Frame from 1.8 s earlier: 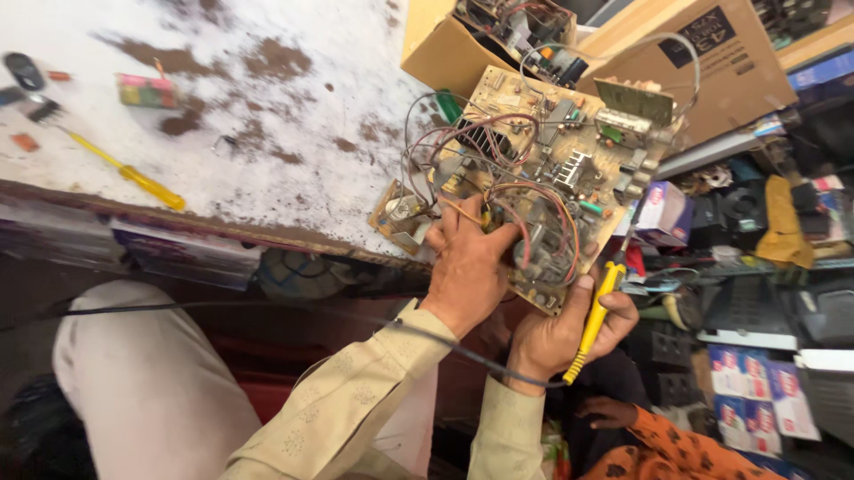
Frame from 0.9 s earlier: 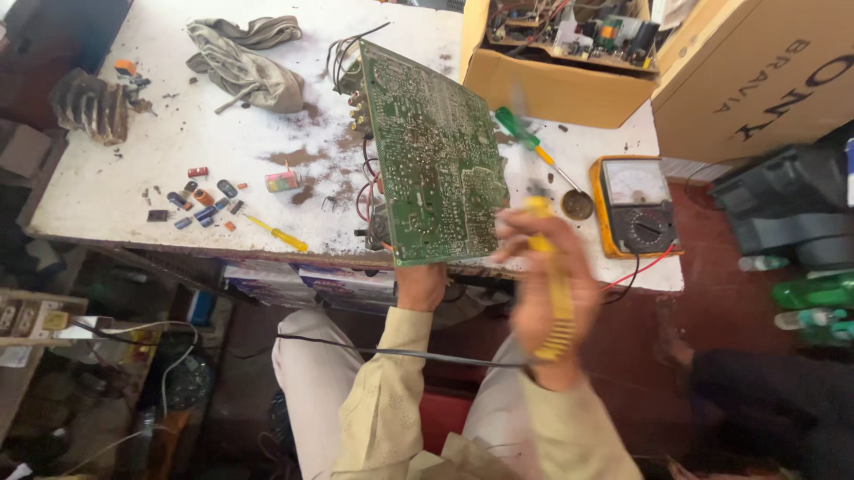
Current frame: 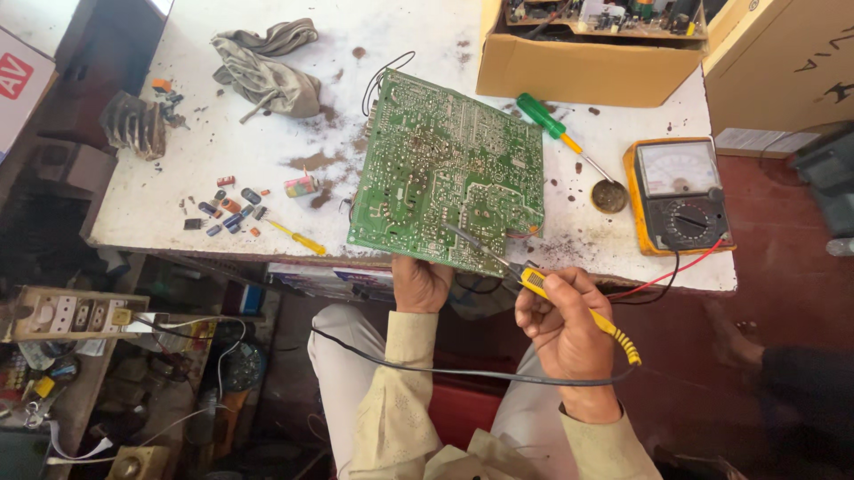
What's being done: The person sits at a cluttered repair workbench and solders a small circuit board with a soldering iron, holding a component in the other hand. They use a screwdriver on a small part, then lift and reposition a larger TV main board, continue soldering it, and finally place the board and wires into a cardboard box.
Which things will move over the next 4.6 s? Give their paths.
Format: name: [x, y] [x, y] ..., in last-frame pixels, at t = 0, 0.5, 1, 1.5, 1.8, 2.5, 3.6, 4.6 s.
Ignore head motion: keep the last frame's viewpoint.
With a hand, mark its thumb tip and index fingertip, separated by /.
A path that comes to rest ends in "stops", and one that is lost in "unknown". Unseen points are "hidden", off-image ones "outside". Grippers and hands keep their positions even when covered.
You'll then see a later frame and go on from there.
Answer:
yellow soldering iron: [536, 281] [527, 276] [513, 278] [517, 284] [517, 283] [530, 287] [523, 289] [521, 288]
left hand: [414, 224]/[420, 201] [416, 220]/[417, 205] [415, 218]/[412, 207] [425, 218]/[416, 205] [424, 216]/[415, 202] [423, 224]/[414, 200] [434, 224]/[419, 201] [434, 226]/[419, 202]
right hand: [558, 281]/[544, 283] [546, 275]/[536, 280] [533, 280]/[522, 283] [536, 282]/[523, 286] [534, 280]/[522, 284] [549, 289]/[538, 290] [543, 286]/[532, 293] [540, 286]/[530, 295]

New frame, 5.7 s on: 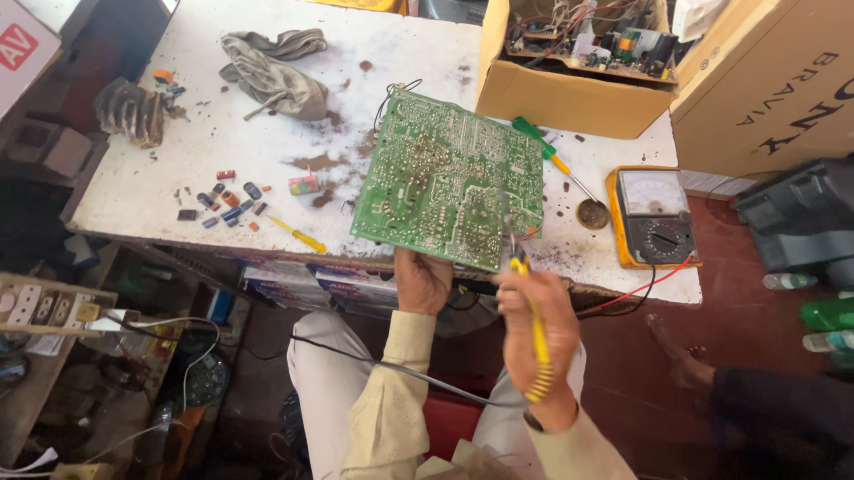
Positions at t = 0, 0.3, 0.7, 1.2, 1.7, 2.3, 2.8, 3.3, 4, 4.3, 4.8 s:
large green-backed TV circuit board: [451, 179] [444, 175] [436, 163] [442, 160] [474, 120] [489, 86] [478, 130] [483, 170] [485, 178] stops
yellow soldering iron: [524, 283] [477, 232] [504, 208] [519, 199] [586, 94] [607, 48] [575, 119] [517, 244] [686, 287] [702, 292] [658, 264]
left hand: [411, 217]/[422, 196] [407, 212]/[424, 190] [326, 233]/[322, 231] [408, 231]/[386, 208] [496, 184]/[411, 145] [504, 127]/[494, 97] [498, 132]/[505, 122] [446, 230]/[439, 214] [444, 235]/[441, 221] stops
right hand: [501, 293]/[506, 274] [452, 261]/[458, 240] [464, 229]/[478, 218] [480, 213]/[498, 209] [552, 97]/[571, 107] [573, 44]/[585, 54] [540, 132]/[558, 135] [472, 263]/[495, 248] [723, 296]/[700, 291] [727, 293]/[711, 289] [666, 258]/[660, 257]

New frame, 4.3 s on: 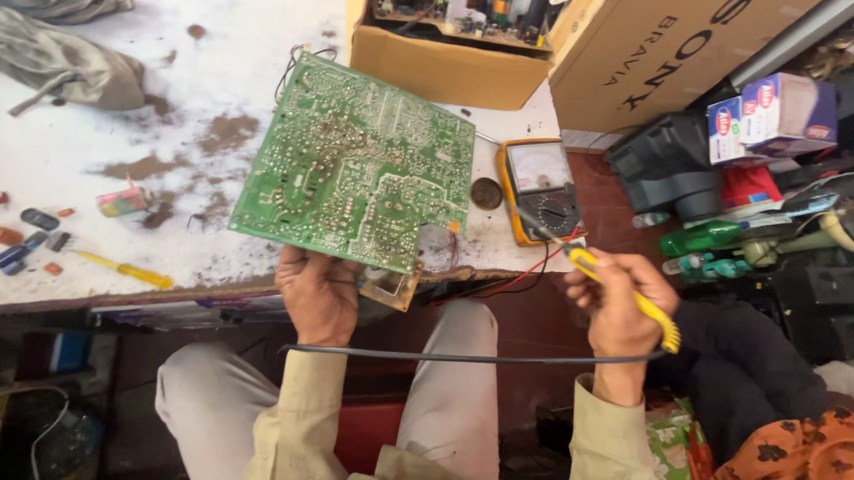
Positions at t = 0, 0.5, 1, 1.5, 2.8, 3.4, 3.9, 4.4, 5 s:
yellow soldering iron: [587, 263] [547, 240] [473, 273] [444, 265] [426, 298] [447, 294] [454, 283] [451, 285] [521, 301]
left hand: [326, 238]/[317, 227] [322, 235]/[319, 223] [328, 233]/[327, 217] [333, 232]/[329, 214] [334, 236]/[328, 214] [335, 234]/[331, 216] [339, 232]/[334, 213] [333, 236]/[330, 214] [271, 260]/[264, 257]
right hand: [608, 262]/[595, 259] [554, 232]/[549, 231] [502, 262]/[479, 254] [474, 250]/[454, 254] [453, 290]/[438, 286] [475, 284]/[458, 285] [480, 272]/[465, 274] [477, 274]/[463, 273] [548, 300]/[534, 296]

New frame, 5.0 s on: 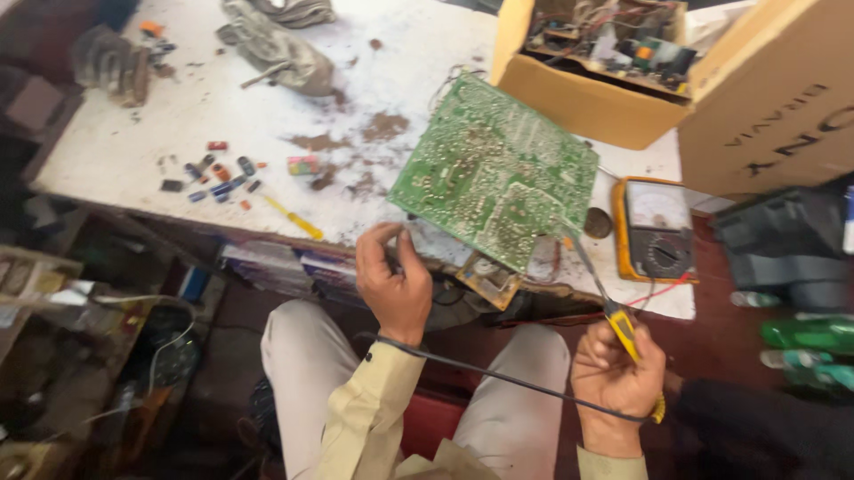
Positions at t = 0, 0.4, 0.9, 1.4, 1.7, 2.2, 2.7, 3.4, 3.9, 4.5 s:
large green-backed TV circuit board: [496, 173] [496, 173] [496, 173] [496, 173] [496, 173] [496, 173] [496, 173] [496, 173] [496, 173] [479, 152]
yellow soldering iron: [622, 328] [606, 331] [690, 319] [603, 296] [647, 315] [646, 315] [448, 330] [71, 143] [83, 151] [83, 151]
left hand: [403, 238]/[399, 234] [359, 215]/[332, 190] [453, 366]/[450, 351] [366, 227]/[365, 228] [365, 222]/[361, 219] [367, 262]/[359, 280] [403, 338]/[411, 318] [41, 153]/[28, 133] [300, 226]/[299, 219] [432, 281]/[421, 256]
right hand: [646, 336]/[632, 329] [622, 336]/[603, 331] [714, 334]/[682, 330] [630, 320]/[616, 302] [676, 342]/[657, 324] [677, 338]/[656, 320] [422, 328]/[426, 310] [444, 308]/[443, 281] [464, 261]/[502, 198] [517, 174]/[524, 149]

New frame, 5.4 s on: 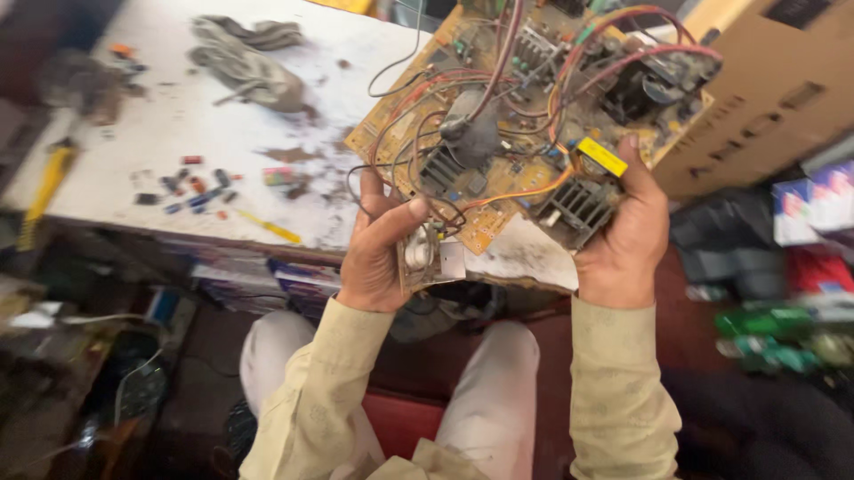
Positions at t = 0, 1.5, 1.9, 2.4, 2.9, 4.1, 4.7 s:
large green-backed TV circuit board: [534, 113] outside outside outside outside hidden hidden
grey cloth rag: [248, 64] [248, 64] [248, 64] [246, 66] outside outside outside
left hand: [419, 216]/[401, 140] [142, 152]/[167, 150] [178, 183]/[172, 175] [2, 116]/[112, 99] outside outside outside
right hand: [637, 141]/[613, 140] outside outside [250, 72]/[242, 40] [229, 9]/outside outside outside

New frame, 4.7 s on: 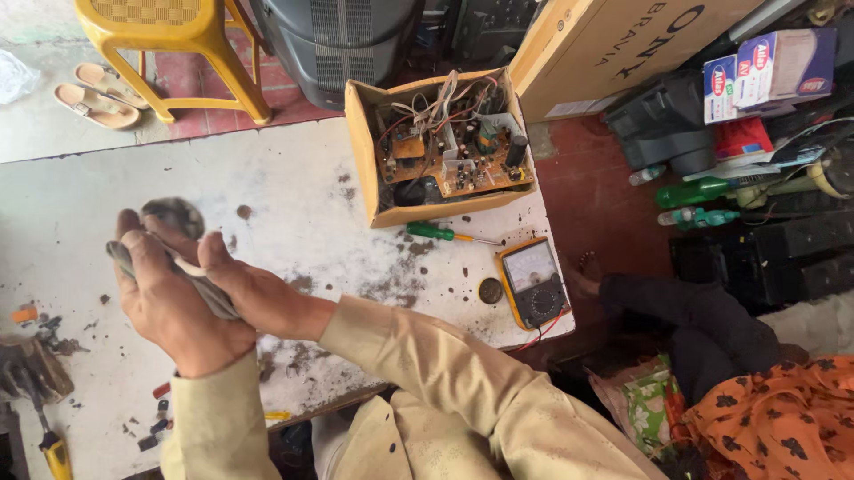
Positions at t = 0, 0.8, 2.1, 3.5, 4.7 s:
grey cloth rag: [173, 253] [87, 225] [125, 244] stops
brown circuit board with wires: [451, 144] [442, 146] [564, 109] [349, 321] [358, 334]
left hand: [135, 240]/[130, 208] [114, 211]/[62, 187] [397, 223]/[394, 186] [318, 362]/[303, 336] [310, 368]/[302, 352]
right hand: [207, 249]/[155, 231] [434, 125]/[449, 119] [608, 107]/[602, 112] [357, 321]/[366, 325] [491, 181]/[491, 172]

